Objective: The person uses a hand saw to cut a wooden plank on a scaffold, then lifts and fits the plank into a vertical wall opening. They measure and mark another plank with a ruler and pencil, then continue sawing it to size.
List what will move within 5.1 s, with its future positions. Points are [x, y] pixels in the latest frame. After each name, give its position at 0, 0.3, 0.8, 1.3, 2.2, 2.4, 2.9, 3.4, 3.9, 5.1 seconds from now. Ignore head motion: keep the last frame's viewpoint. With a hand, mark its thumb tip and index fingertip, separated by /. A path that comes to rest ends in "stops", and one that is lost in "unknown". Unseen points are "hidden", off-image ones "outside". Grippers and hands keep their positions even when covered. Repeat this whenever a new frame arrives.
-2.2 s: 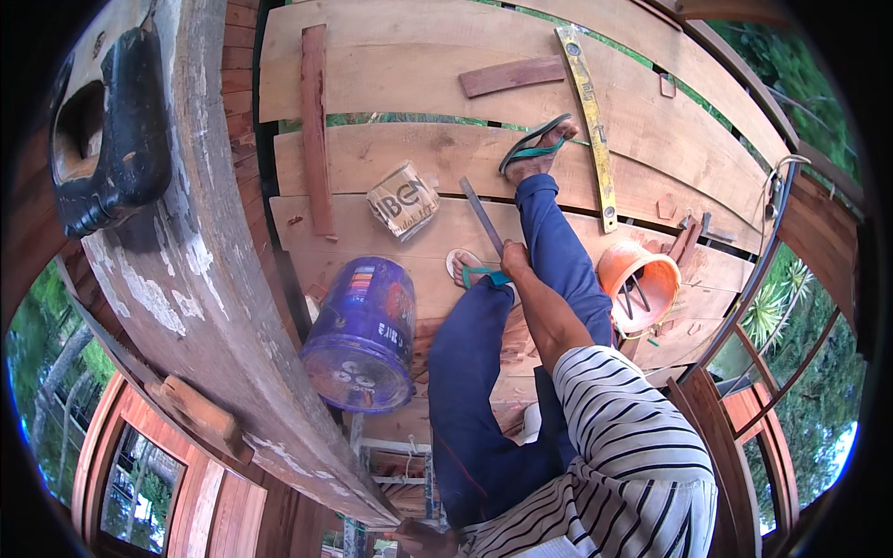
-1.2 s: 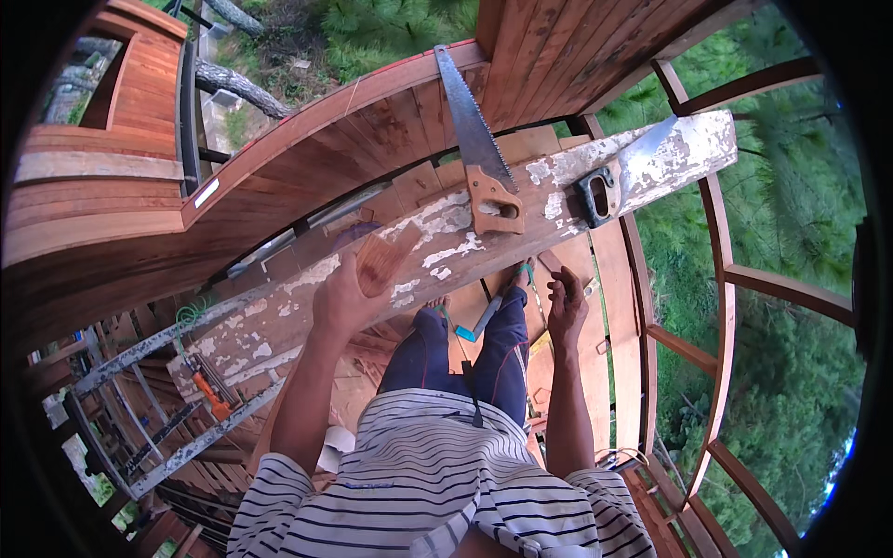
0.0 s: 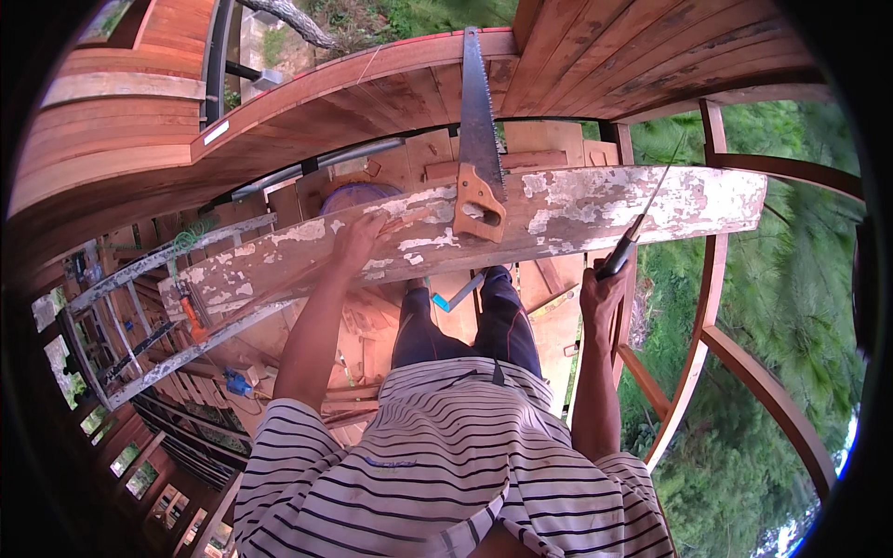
hand saw with black and wood handle: [642, 219] [518, 294] [436, 282] [434, 271] [440, 269] [447, 274] [454, 252] [450, 269] [447, 232] [589, 229]
long reddish wooden plank: [307, 275] [307, 263] [299, 274] [302, 276] [308, 272] [312, 264] [307, 268] [307, 271] [308, 267] [290, 427]
left hand: [389, 235]/[385, 218] [383, 230]/[380, 214] [371, 233]/[368, 218] [371, 238]/[371, 217] [383, 234]/[384, 219] [388, 231]/[391, 216] [390, 227]/[383, 213] [385, 229]/[374, 213] [385, 229]/[377, 214] [316, 423]/[302, 427]
right hand: [594, 272]/[607, 262] [524, 353]/[532, 344] [459, 366]/[468, 359] [465, 354]/[467, 342] [475, 334]/[483, 336] [477, 342]/[484, 345] [497, 319]/[493, 316] [493, 328]/[495, 335] [481, 300]/[483, 304] [574, 207]/[591, 198]

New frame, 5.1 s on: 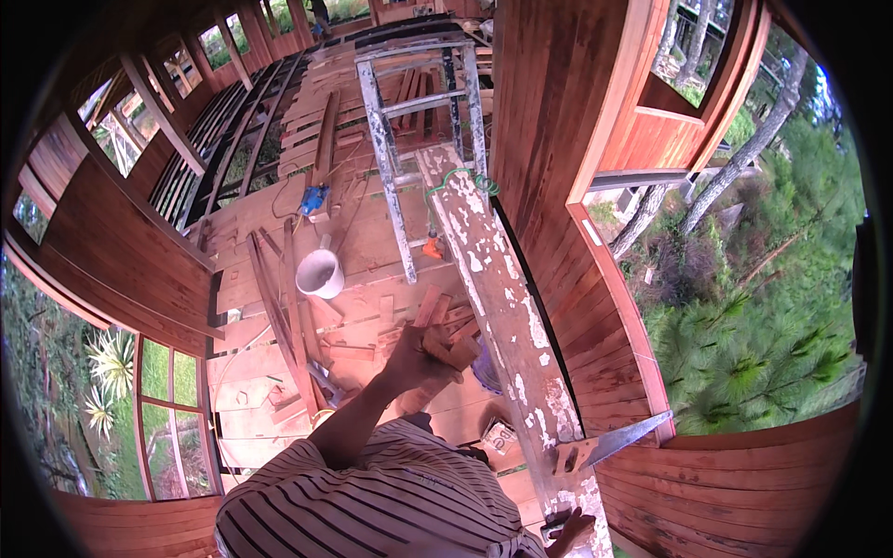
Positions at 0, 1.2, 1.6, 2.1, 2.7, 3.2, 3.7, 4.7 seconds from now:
long reddish wooden plank: [444, 349] [253, 281] [308, 244] [330, 231] [372, 158] [380, 167] [383, 176] [411, 146]
left hand: [453, 377]/[451, 365] [174, 226]/[181, 229] [225, 180]/[229, 188] [258, 170]/[263, 175] [330, 97]/[334, 99] [337, 105]/[340, 108] [338, 112]/[339, 112] [398, 132]/[429, 141]
right hand: [575, 512]/[582, 520] [371, 348]/[382, 337] [399, 323]/[416, 311] [421, 312]/[434, 297] [435, 250]/[455, 254] [438, 266]/[456, 273] [448, 284]/[464, 283] [445, 259]/[465, 270]

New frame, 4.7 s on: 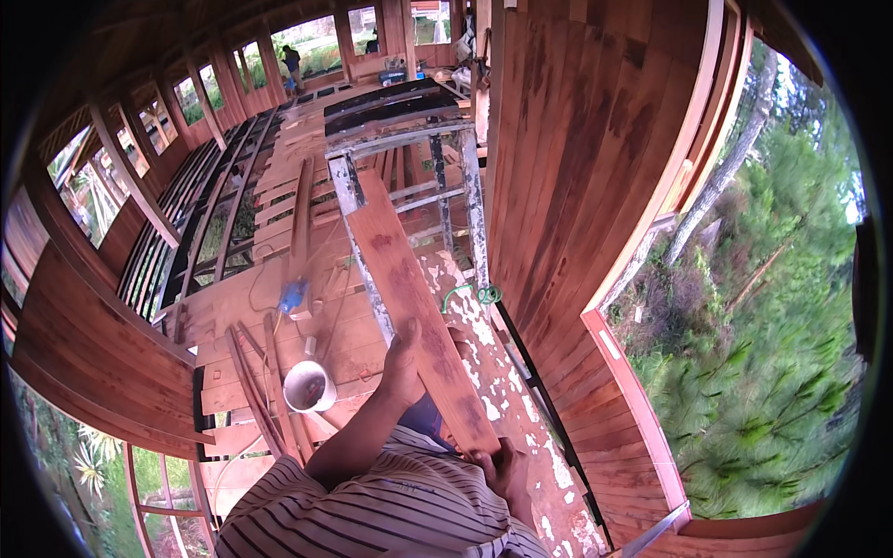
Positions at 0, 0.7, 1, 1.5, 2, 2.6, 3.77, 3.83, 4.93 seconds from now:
long reddish wooden plank: [419, 318] [436, 235] [548, 150] [546, 91] outside outside outside outside outside
left hand: [405, 320]/[444, 319] [431, 255]/[455, 244] [408, 191]/[403, 175] [383, 173]/[374, 162] [386, 183]/[383, 177] [387, 186]/[385, 178] [392, 168]/[390, 166] [393, 166]/[392, 165] [381, 108]/[384, 112]
right hand: [472, 452]/[491, 451] [477, 451]/[491, 446] [490, 321]/[503, 326] [479, 139]/[489, 163] [522, 60]/[529, 65] [526, 9]/[534, 20] outside outside outside

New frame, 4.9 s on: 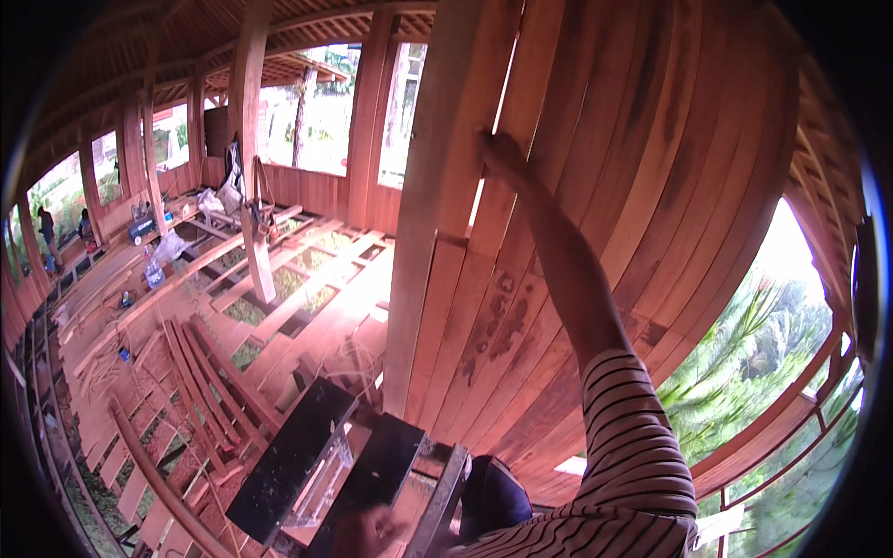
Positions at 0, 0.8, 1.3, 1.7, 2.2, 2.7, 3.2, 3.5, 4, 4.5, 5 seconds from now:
long reddish wooden plank: [481, 98] [493, 55] [501, 56] [499, 62] [482, 133] [486, 139] [483, 144] [486, 130] [506, 64] stops
left hand: [409, 529]/[395, 519] [435, 342]/[411, 321] [415, 414]/[397, 414] [415, 418]/[399, 416] [418, 419]/[401, 416] [419, 421]/[402, 417] [418, 420]/[403, 417] [419, 419]/[402, 416] [421, 420]/[409, 409] unknown
right hand: [474, 126]/[478, 156] [476, 132]/[477, 156] [482, 131]/[487, 159] [484, 132]/[490, 153] [488, 126]/[491, 155] [499, 126]/[506, 155] [493, 126]/[499, 155] [495, 126]/[499, 154] [491, 130]/[495, 163] stops

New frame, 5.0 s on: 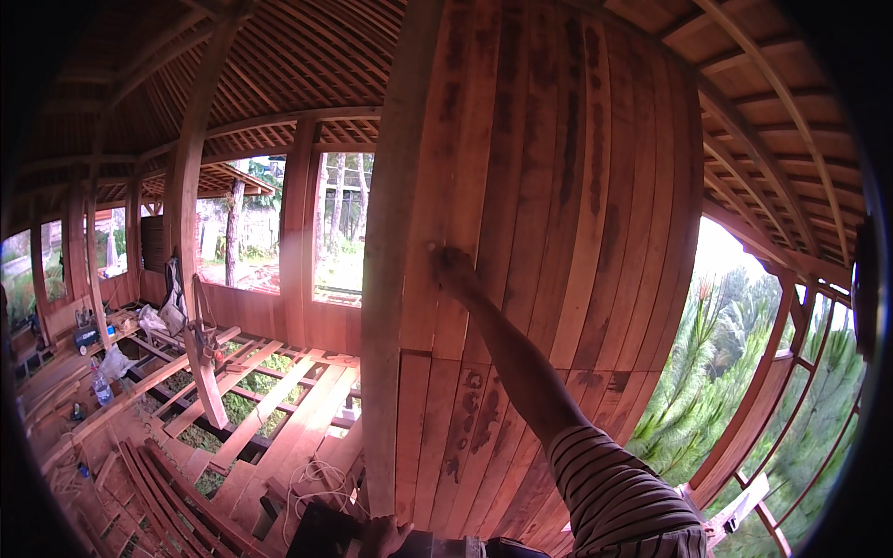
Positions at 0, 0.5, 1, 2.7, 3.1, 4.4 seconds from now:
long reddish wooden plank: [435, 174] [433, 174] [438, 173] [446, 272] [462, 258] [456, 178]
right hand: [431, 240]/[435, 272] [429, 242]/[437, 272] [433, 244]/[438, 269] [442, 243]/[445, 248] [449, 252]/[452, 231] [437, 256]/[441, 267]

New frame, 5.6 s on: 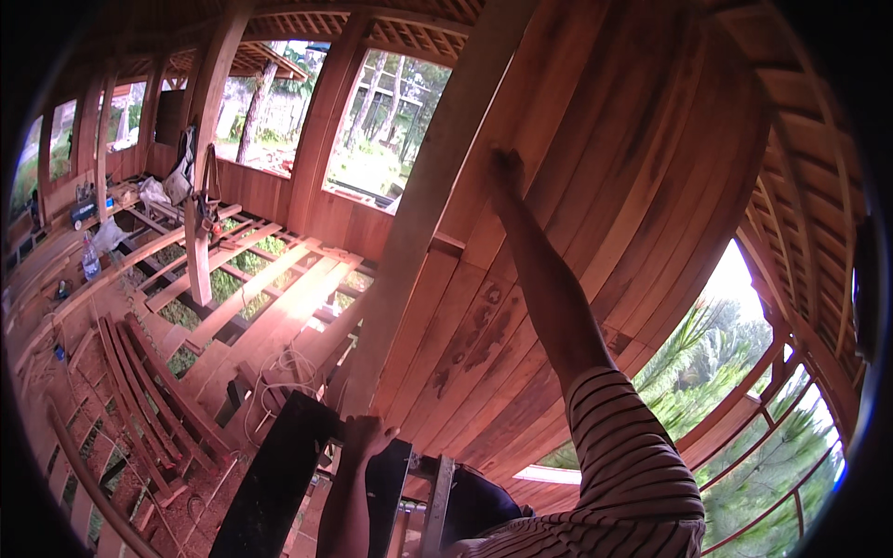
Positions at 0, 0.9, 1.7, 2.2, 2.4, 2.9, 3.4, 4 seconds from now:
long reddish wooden plank: [505, 119] [508, 176] [539, 122] [514, 103] [510, 108] [510, 109] [500, 103] [496, 107]
left hand: [399, 431]/[377, 429] [395, 430]/[376, 427] [518, 286]/[490, 234] [493, 240]/[465, 199] [488, 234]/[464, 194] [490, 214]/[463, 175] [486, 208]/[454, 170] [478, 203]/[454, 168]
right hand: [496, 146]/[501, 157] [483, 225]/[481, 234] [519, 204]/[507, 207] [603, 196]/[629, 170] stops

